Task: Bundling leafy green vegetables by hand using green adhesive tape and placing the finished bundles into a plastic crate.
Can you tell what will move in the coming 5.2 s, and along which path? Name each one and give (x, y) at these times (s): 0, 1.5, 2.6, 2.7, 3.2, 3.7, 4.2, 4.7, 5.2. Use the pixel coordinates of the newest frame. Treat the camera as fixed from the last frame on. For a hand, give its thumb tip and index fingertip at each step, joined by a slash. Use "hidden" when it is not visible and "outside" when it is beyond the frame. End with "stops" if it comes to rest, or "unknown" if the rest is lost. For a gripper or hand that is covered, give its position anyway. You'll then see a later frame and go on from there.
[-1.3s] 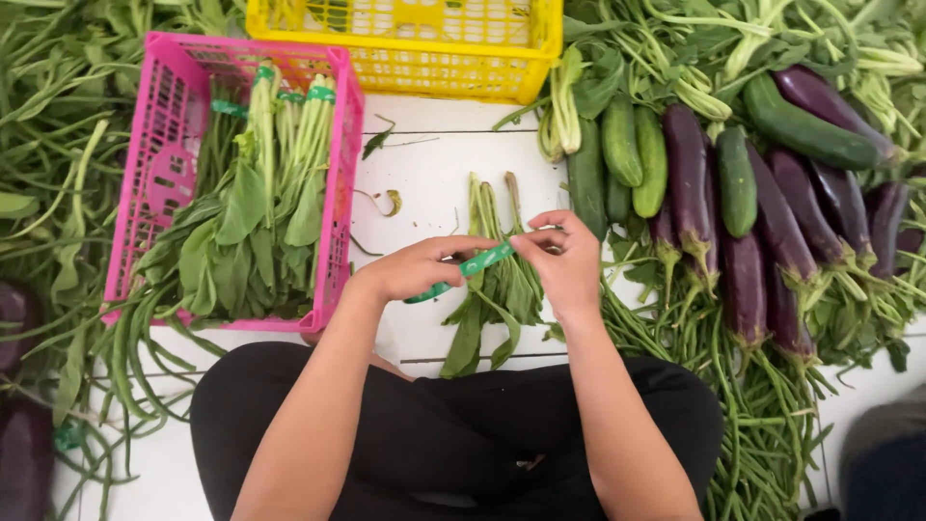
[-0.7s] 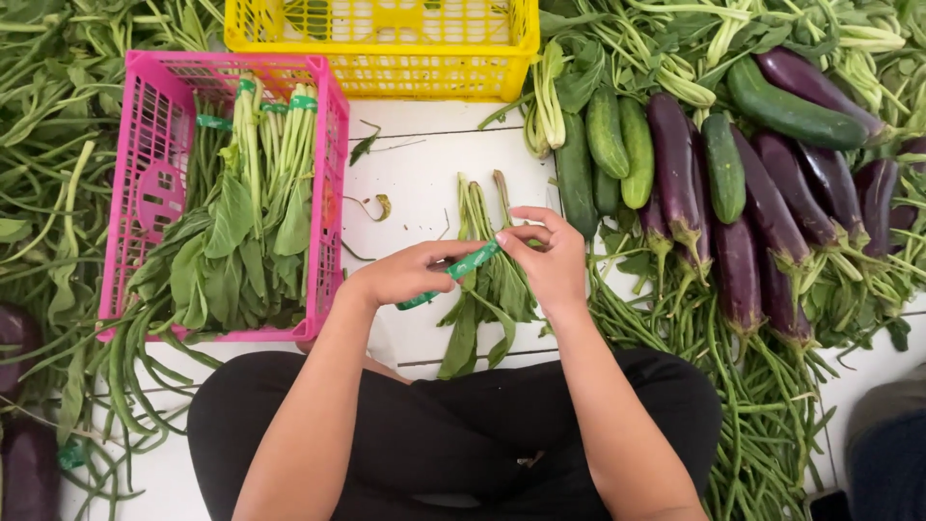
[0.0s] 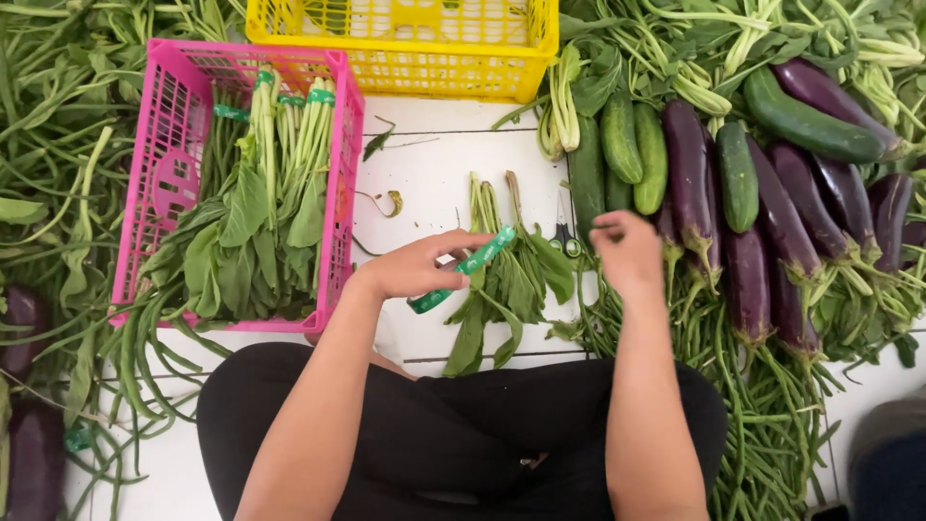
green tape roll: (431, 297) (443, 303) (439, 308) (439, 305) (449, 307) (450, 308) (448, 306) stops
black-handled scissors: (563, 232) (563, 232) (563, 232) (563, 232) (561, 229) (563, 225) (572, 225) (606, 216) (545, 289)
left hand: (458, 283)/(491, 241) (479, 295)/(501, 241) (474, 301)/(498, 240) (474, 296)/(497, 236) (483, 291)/(497, 224) (485, 296)/(501, 225) (483, 293)/(499, 225) (481, 294)/(497, 226) (477, 289)/(494, 225)
right hand: (594, 237)/(594, 228) (520, 230)/(521, 237) (554, 217)/(550, 206) (579, 226)/(575, 223) (558, 249)/(572, 241) (555, 245)/(570, 246) (572, 243)/(583, 230) (591, 228)/(613, 211) (528, 304)/(536, 282)

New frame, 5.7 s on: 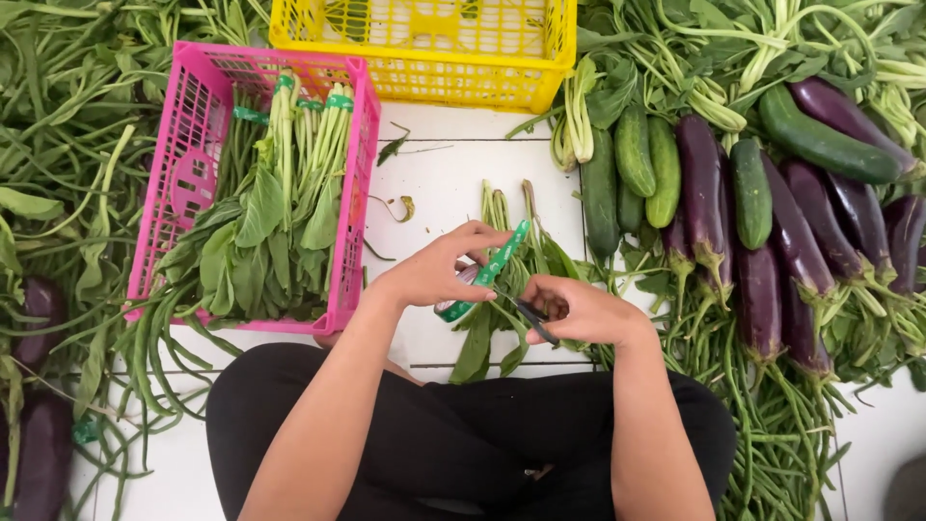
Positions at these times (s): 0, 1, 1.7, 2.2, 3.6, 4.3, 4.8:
green tape roll: (454, 307) (461, 309) (471, 285) (477, 295) (457, 274) (430, 278) hidden
black-handled scissors: (532, 317) (526, 304) (556, 291) (583, 256) (577, 249) stops
strip of green tape: hidden hidden (512, 231) (516, 236) (582, 206) (579, 198) (566, 206)
left hand: (491, 298)/(513, 238) (495, 302)/(518, 245) (490, 308)/(511, 229) (495, 314)/(515, 232) (473, 276)/(488, 251) (482, 214)/(487, 197) (465, 201)/(484, 200)
right hand: (522, 342)/(527, 315) (520, 332)/(527, 307) (553, 315)/(550, 291) (591, 260)/(588, 253) (615, 197)/(608, 203) (599, 202)/(597, 197) (584, 210)/(581, 203)

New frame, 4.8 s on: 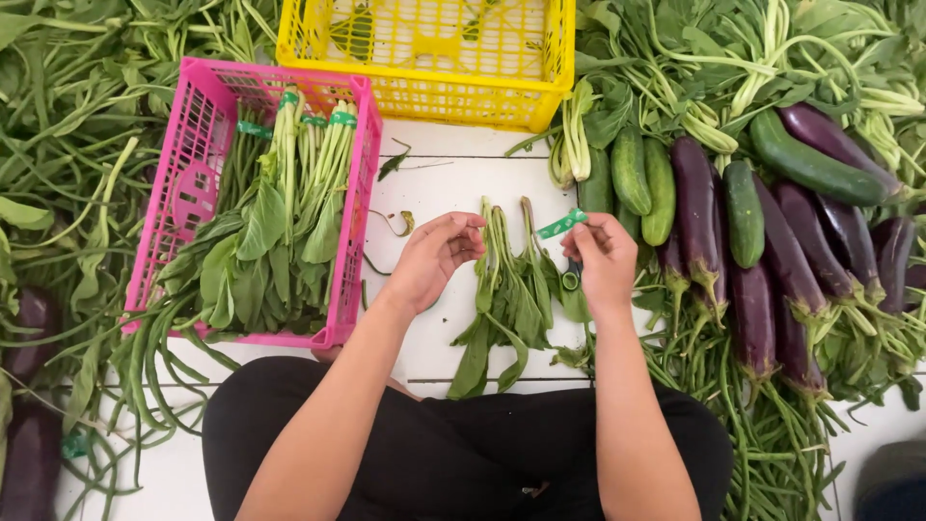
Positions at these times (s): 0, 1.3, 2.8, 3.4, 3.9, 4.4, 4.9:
bunch of leafy greens: (506, 291) (497, 289) (470, 297) stops
strip of green tape: (561, 224) (547, 218) (473, 256) (479, 266) (608, 184) (559, 201) (536, 213)
left hand: (463, 219)/(481, 218) (450, 219)/(477, 219) (423, 206)/(473, 187) (452, 231)/(487, 194) (431, 229)/(469, 184) (445, 234)/(483, 192) (435, 227)/(476, 194)
right hand: (579, 228)/(576, 222) (523, 248)/(556, 221) (453, 298)/(480, 253) (442, 298)/(455, 266) (565, 239)/(620, 194) (514, 255)/(560, 207) (514, 265)/(548, 217)

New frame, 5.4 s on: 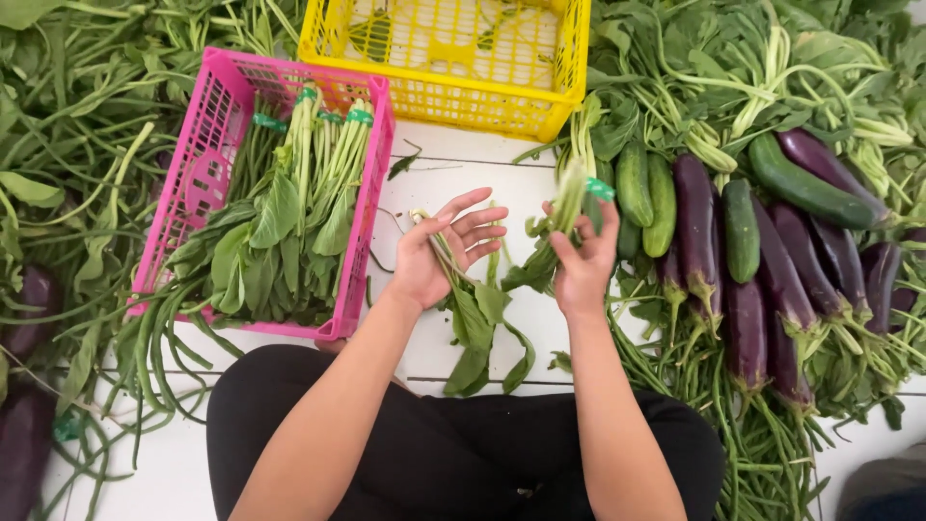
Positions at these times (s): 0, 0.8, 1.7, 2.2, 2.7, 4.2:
strip of green tape: (599, 190) (511, 214) (526, 219) (580, 197) (529, 227) (551, 229)
left hand: (443, 218)/(484, 187) (446, 204)/(494, 192) (403, 198)/(461, 226) (416, 195)/(469, 227) (412, 196)/(463, 226) (445, 206)/(474, 215)
right hand: (552, 233)/(605, 193) (478, 276)/(521, 224) (512, 273)/(550, 228) (541, 247)/(583, 206) (491, 279)/(521, 231) (535, 289)/(559, 233)

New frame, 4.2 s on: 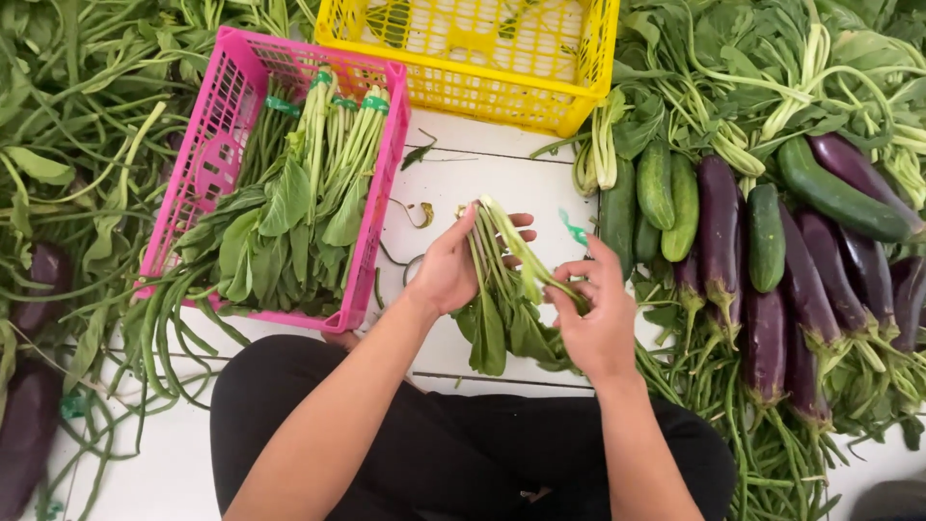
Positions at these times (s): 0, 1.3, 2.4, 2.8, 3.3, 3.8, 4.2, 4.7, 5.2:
bunch of leafy greens: (502, 289) (483, 275) (520, 305) (518, 308) (516, 307) (516, 309) (517, 309) (523, 311) (528, 313)
strip of green tape: (574, 230) (563, 243) (546, 257) (536, 247) (542, 250) (537, 249) (540, 250) (546, 252) (549, 257)
left hand: (467, 201)/(495, 213) (434, 186)/(480, 185) (507, 242)/(554, 230) (475, 229)/(548, 232) (484, 229)/(540, 224) (471, 226)/(547, 231) (499, 228)/(546, 232) (509, 232)/(553, 226) (509, 237)/(554, 250)
right hand: (553, 291)/(582, 235) (550, 301)/(583, 246) (579, 263)/(580, 250) (563, 254)/(563, 248) (565, 258)/(566, 255) (561, 260)/(560, 255) (563, 259)/(564, 257) (577, 257)/(570, 258) (585, 256)/(575, 258)

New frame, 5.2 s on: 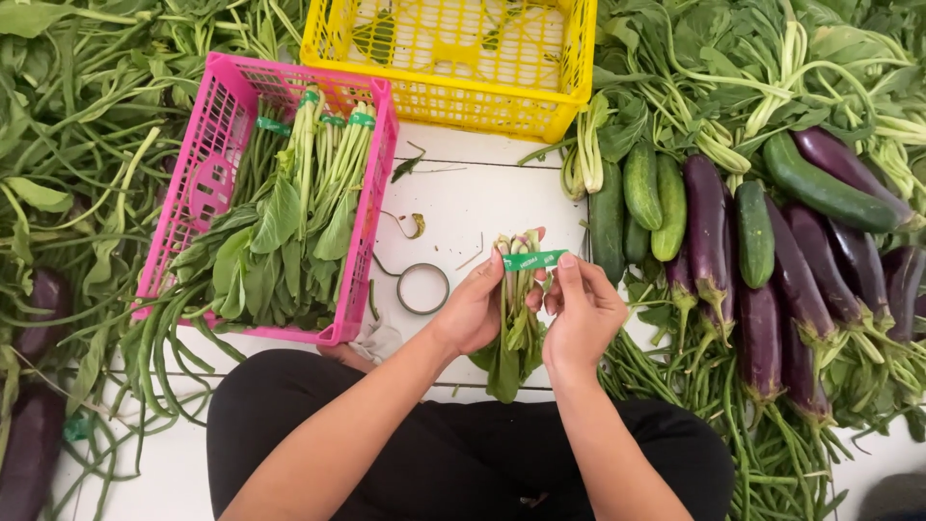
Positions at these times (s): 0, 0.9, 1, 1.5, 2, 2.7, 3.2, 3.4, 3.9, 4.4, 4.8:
bunch of leafy greens: (512, 317) (508, 323) (508, 325) (507, 326) (508, 321) (504, 343) (510, 338) (502, 324) (510, 323) (509, 322) (500, 314)
strip of green tape: (531, 260) (521, 275) (521, 281) (521, 289) (524, 285) (525, 304) (525, 278) (511, 257) (515, 248) (523, 244) (501, 233)
left hand: (490, 243)/(536, 254) (486, 247)/(545, 274) (492, 250)/(546, 273) (498, 259)/(555, 260) (495, 249)/(556, 272) (506, 261)/(564, 296) (487, 239)/(563, 248) (475, 231)/(547, 250) (483, 234)/(544, 236) (514, 247)/(524, 241) (491, 235)/(504, 237)
right hand: (567, 258)/(558, 260) (559, 270)/(550, 270) (556, 273)/(550, 275) (553, 281)/(543, 283) (550, 279)/(542, 282) (544, 315)/(533, 285) (564, 262)/(522, 307) (536, 306)/(515, 304) (485, 331)/(487, 341) (480, 334)/(489, 333) (479, 322)/(488, 294)

